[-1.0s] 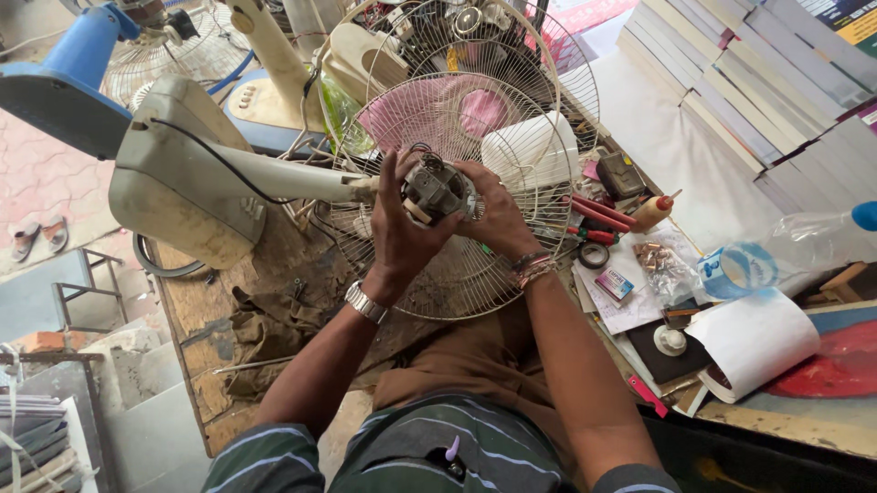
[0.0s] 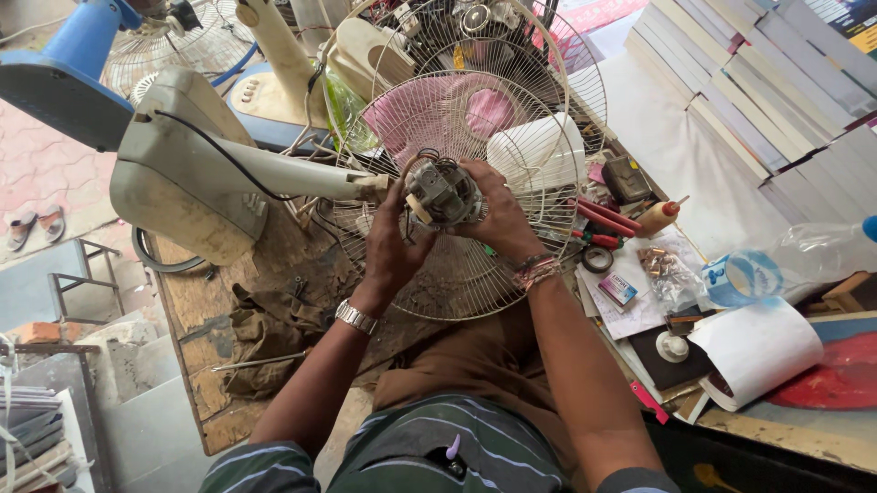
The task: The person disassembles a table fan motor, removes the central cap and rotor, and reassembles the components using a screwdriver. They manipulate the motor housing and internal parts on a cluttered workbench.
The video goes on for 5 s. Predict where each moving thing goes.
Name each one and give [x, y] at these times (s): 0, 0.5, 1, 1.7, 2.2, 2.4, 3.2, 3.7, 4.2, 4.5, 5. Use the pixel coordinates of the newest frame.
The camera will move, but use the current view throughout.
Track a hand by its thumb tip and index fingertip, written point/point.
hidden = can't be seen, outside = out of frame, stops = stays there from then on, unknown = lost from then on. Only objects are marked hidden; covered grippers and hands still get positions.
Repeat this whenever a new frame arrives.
grey metal motor housing with gearbox: [440, 190] [443, 189] [445, 188] [447, 188] [443, 187] [439, 186] [437, 134] [440, 179] stops
left hand: [434, 235]/[395, 178] [434, 225]/[403, 149] [429, 222]/[406, 142] [466, 234]/[405, 166] [458, 204]/[424, 161] [463, 196]/[430, 152] [444, 85]/[427, 100] [339, 362]/[336, 360] outside outside outside
right hand: [448, 234]/[461, 163] [450, 231]/[465, 162] [451, 228]/[465, 161] [450, 229]/[462, 165] [449, 230]/[463, 163] [448, 235]/[462, 165] [447, 235]/[467, 162] [439, 228]/[466, 159] [461, 374]/[458, 347] [471, 363]/[469, 342] [469, 364]/[464, 342]

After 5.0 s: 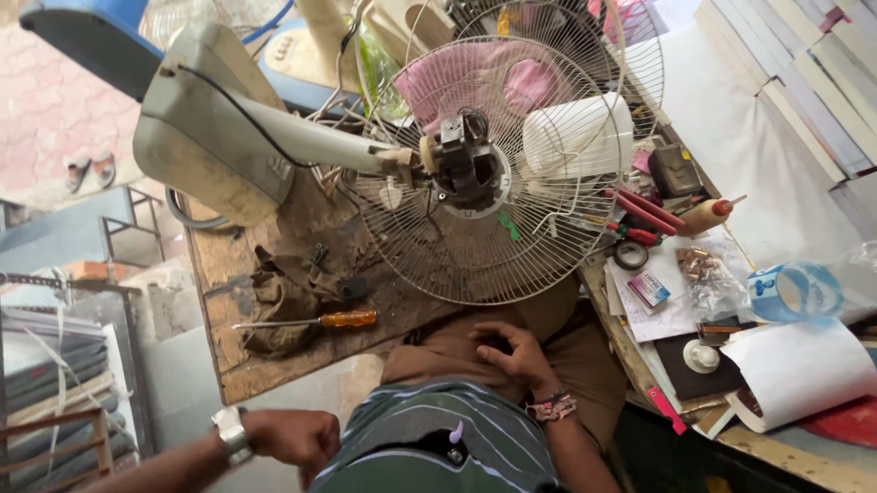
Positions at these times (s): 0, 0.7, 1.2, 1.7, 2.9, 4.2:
grey metal motor housing with gearbox: [460, 157] [460, 157] [460, 157] [460, 157] [464, 156] [451, 120]
left hand: [309, 485]/[300, 470] [305, 471]/[285, 458] [312, 440]/[295, 433] [326, 467]/[312, 465] [476, 201]/[456, 100] [439, 113]/[449, 85]
right hand: [480, 351]/[477, 327] [484, 344]/[479, 322] [487, 341]/[483, 320] [491, 339]/[485, 319] [494, 337]/[490, 318] [462, 218]/[505, 122]

